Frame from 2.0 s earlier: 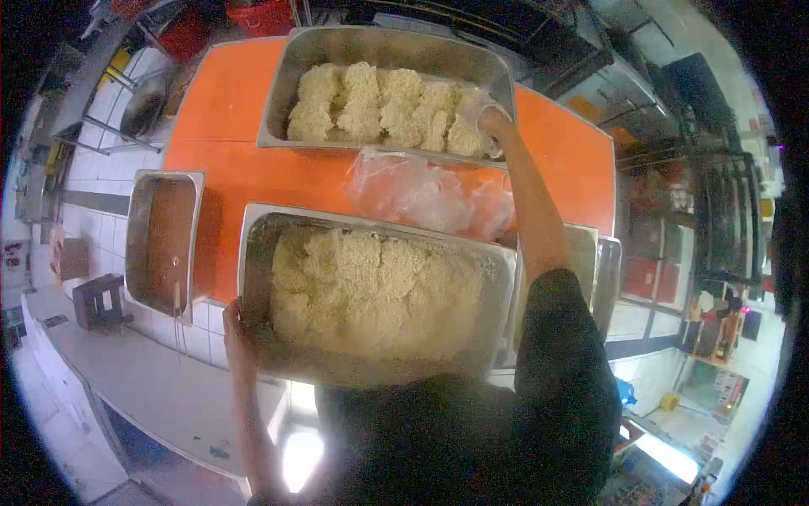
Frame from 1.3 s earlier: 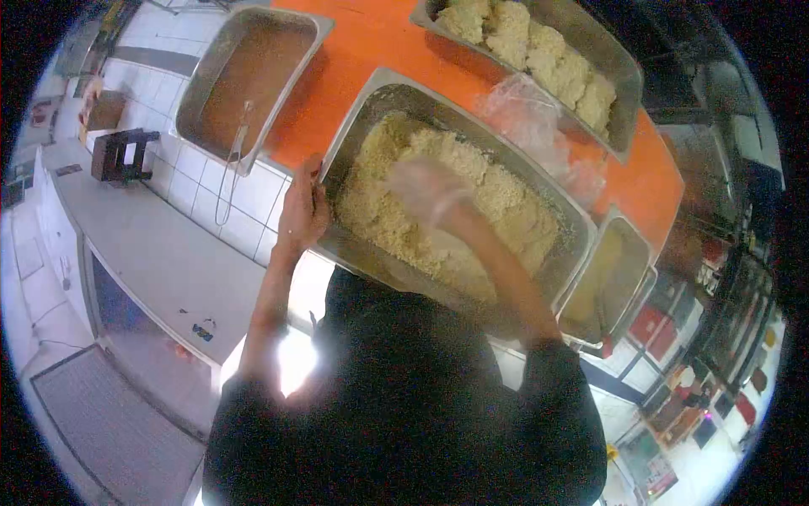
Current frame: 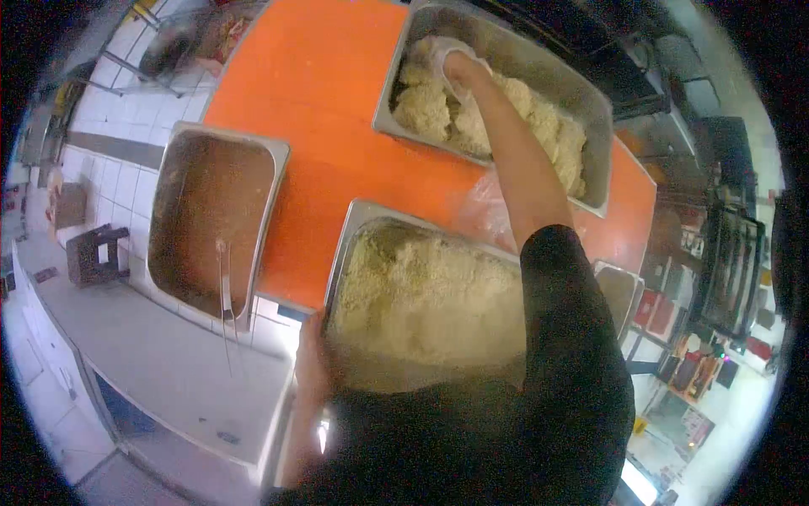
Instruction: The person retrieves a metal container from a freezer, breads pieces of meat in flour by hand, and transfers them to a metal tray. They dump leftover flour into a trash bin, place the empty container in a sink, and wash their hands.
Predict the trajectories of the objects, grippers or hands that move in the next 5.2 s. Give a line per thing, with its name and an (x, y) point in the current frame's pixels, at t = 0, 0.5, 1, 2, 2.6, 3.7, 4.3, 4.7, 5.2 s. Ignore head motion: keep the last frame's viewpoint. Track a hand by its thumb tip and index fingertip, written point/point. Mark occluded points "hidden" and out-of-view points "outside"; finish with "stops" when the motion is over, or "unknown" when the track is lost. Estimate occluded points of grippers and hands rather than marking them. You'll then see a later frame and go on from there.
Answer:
breaded meat piece: hidden hidden (402, 275) (404, 312) (493, 77) (475, 78) stops
breaded meat piece: hidden hidden hidden hidden hidden (437, 278) (539, 106) (520, 96) (519, 97)
right hand: (435, 55)/(434, 50) (407, 294)/(402, 267) (403, 278)/(407, 269) (420, 310)/(416, 298) (501, 80)/(500, 78) (438, 288)/(442, 279) (567, 125)/(570, 121) (542, 98)/(551, 101) (431, 285)/(433, 276)

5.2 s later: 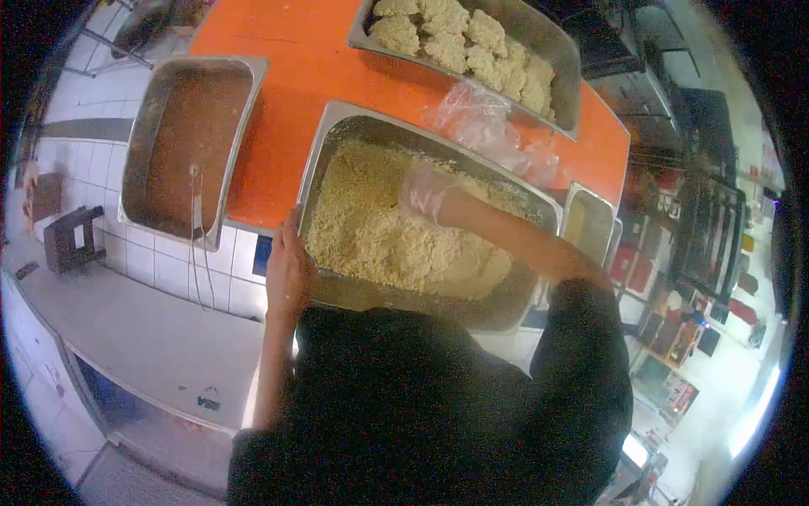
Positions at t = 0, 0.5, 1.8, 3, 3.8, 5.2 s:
breaded meat piece: (415, 200) (453, 173) (519, 51) stops
breaded meat piece: hidden hidden (380, 233) (550, 71) stops
breaded meat piece: hidden hidden hidden hidden (436, 212) (467, 163)
left hand: (299, 250)/(292, 208) (299, 250)/(298, 205) (298, 249)/(293, 210) (310, 231)/(291, 214) (301, 255)/(300, 211) (299, 255)/(295, 210)
right hand: (406, 201)/(407, 193) (489, 189)/(488, 172) (377, 233)/(375, 220) (561, 76)/(561, 77) (441, 213)/(438, 209) (482, 164)/(486, 151)

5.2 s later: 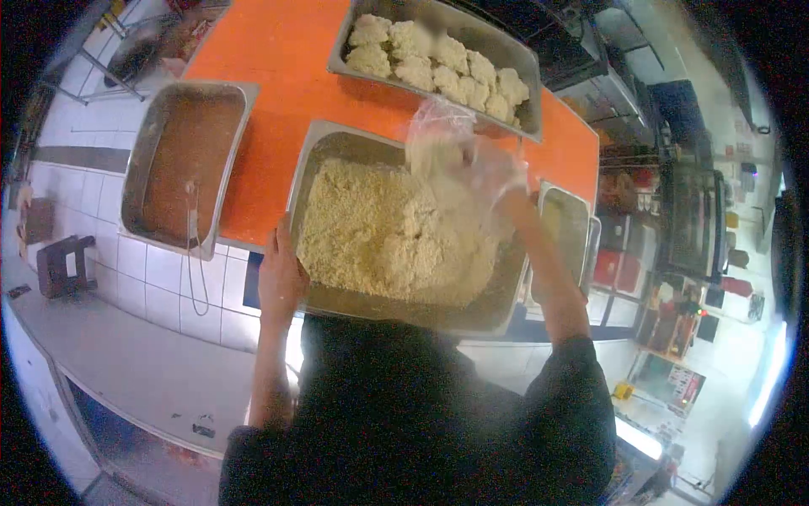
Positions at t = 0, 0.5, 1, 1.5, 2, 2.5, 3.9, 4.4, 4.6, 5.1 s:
breaded meat piece: (435, 159) (369, 58) stops
breaded meat piece: hidden hidden (418, 222) (440, 106) (411, 67) stops
breaded meat piece: hidden hidden hidden hidden hidden (395, 248) (393, 204) (454, 146) (460, 73) (444, 79)
right hand: (449, 162)/(452, 152) (392, 61)/(397, 62) (421, 217)/(419, 210) (454, 106)/(458, 92) (440, 96)/(446, 95) (399, 260)/(388, 237) (390, 211)/(394, 198) (467, 146)/(469, 133) (480, 73)/(483, 69) (474, 85)/(479, 78)

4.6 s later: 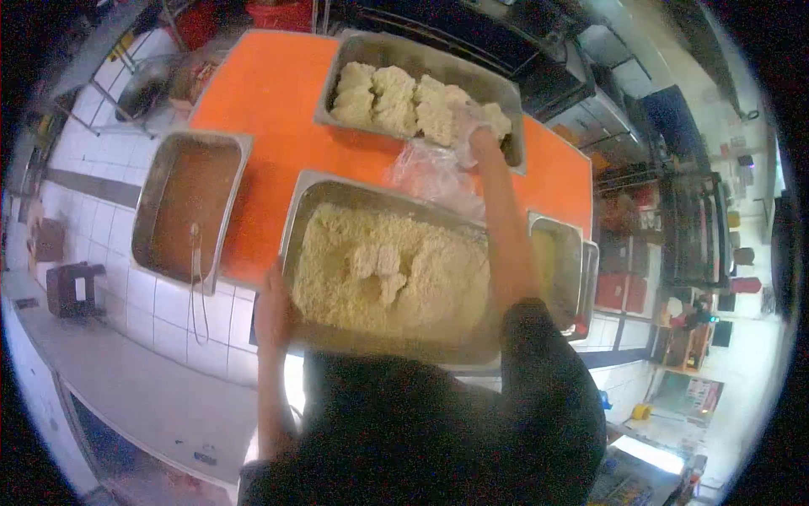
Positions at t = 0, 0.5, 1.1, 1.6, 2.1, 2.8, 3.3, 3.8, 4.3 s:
breaded meat piece: (439, 114) (425, 122) stops
breaded meat piece: (375, 261) (375, 261) (379, 265) (464, 121) stops
small breaded meat piece: (392, 287) (392, 287) (392, 287) (392, 287) (390, 286) (421, 260) (473, 188) (486, 146) (486, 146)
right hand: (457, 112)/(460, 108) (448, 125)/(454, 118) (373, 275)/(373, 261) (476, 122)/(481, 113) (388, 282)/(383, 266) (434, 249)/(431, 243) (489, 191)/(479, 186) (511, 131)/(515, 132) (462, 268)/(461, 252)

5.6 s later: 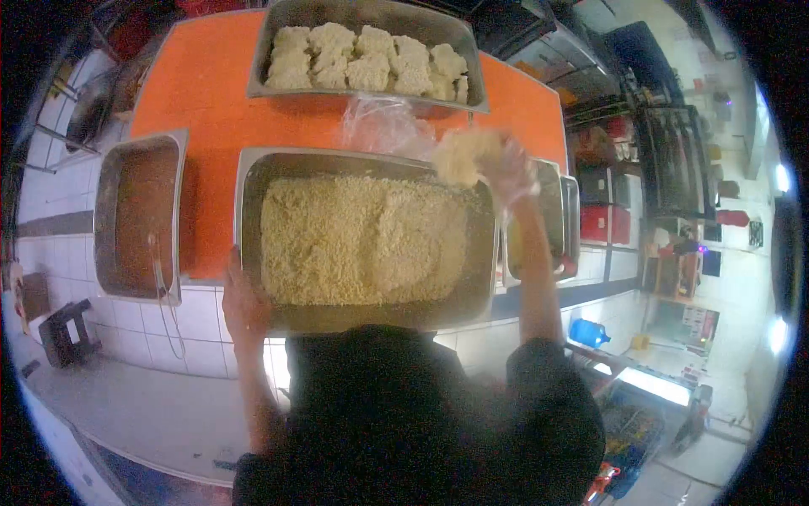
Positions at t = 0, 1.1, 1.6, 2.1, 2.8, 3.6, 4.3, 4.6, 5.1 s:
breaded meat piece: (464, 156) (447, 81) stops
breaded meat piece: hidden (440, 218) (448, 223) (507, 131) (447, 51) stops
breaded meat piece: hidden hidden hidden hidden (405, 208) (399, 214) (431, 35) hidden hidden
breaded meat piece: hidden hidden hidden hidden hidden hidden hidden (403, 244) (403, 261)
right hand: (475, 157)/(492, 143) (446, 213)/(454, 198) (451, 230)/(466, 212) (519, 127)/(528, 119) (460, 48)/(462, 42) (406, 218)/(412, 207) (434, 42)/(438, 38) (435, 65)/(441, 60) (411, 270)/(423, 233)

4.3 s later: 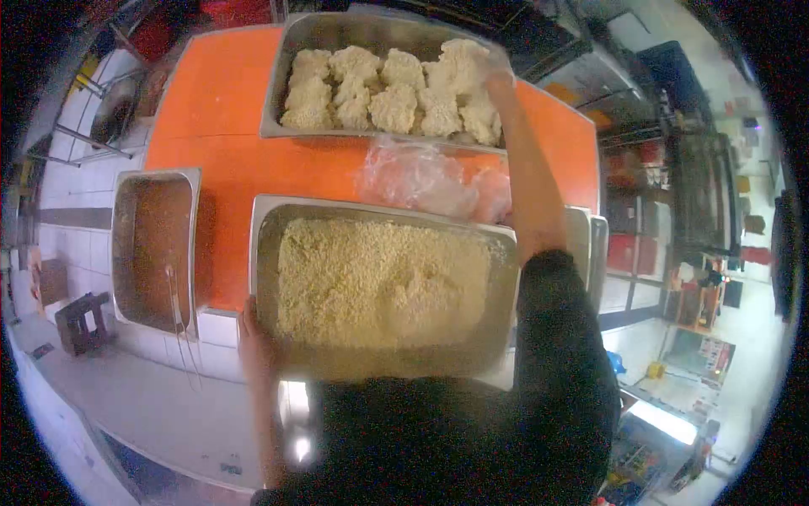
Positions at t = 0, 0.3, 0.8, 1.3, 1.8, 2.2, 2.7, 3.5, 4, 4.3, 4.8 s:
breaded meat piece: (463, 66) hidden hidden hidden (444, 78) (444, 78) hidden hidden hidden hidden hidden
breaded meat piece: hidden (421, 297) (420, 314) (418, 313) (472, 268) (442, 51) (439, 70) (433, 108) hidden hidden hidden
breaded meat piece: hidden hidden hidden hidden hidden hidden hidden (458, 307) (395, 53) hidden hidden
right hand: (467, 74)/(471, 69) (466, 102)/(473, 95) (427, 321)/(442, 285) (437, 312)/(426, 293) (485, 263)/(491, 245) (450, 57)/(462, 42) (440, 283)/(443, 258) (466, 312)/(464, 291) (405, 55)/(407, 48) (352, 49)/(362, 36) (400, 300)/(409, 283)

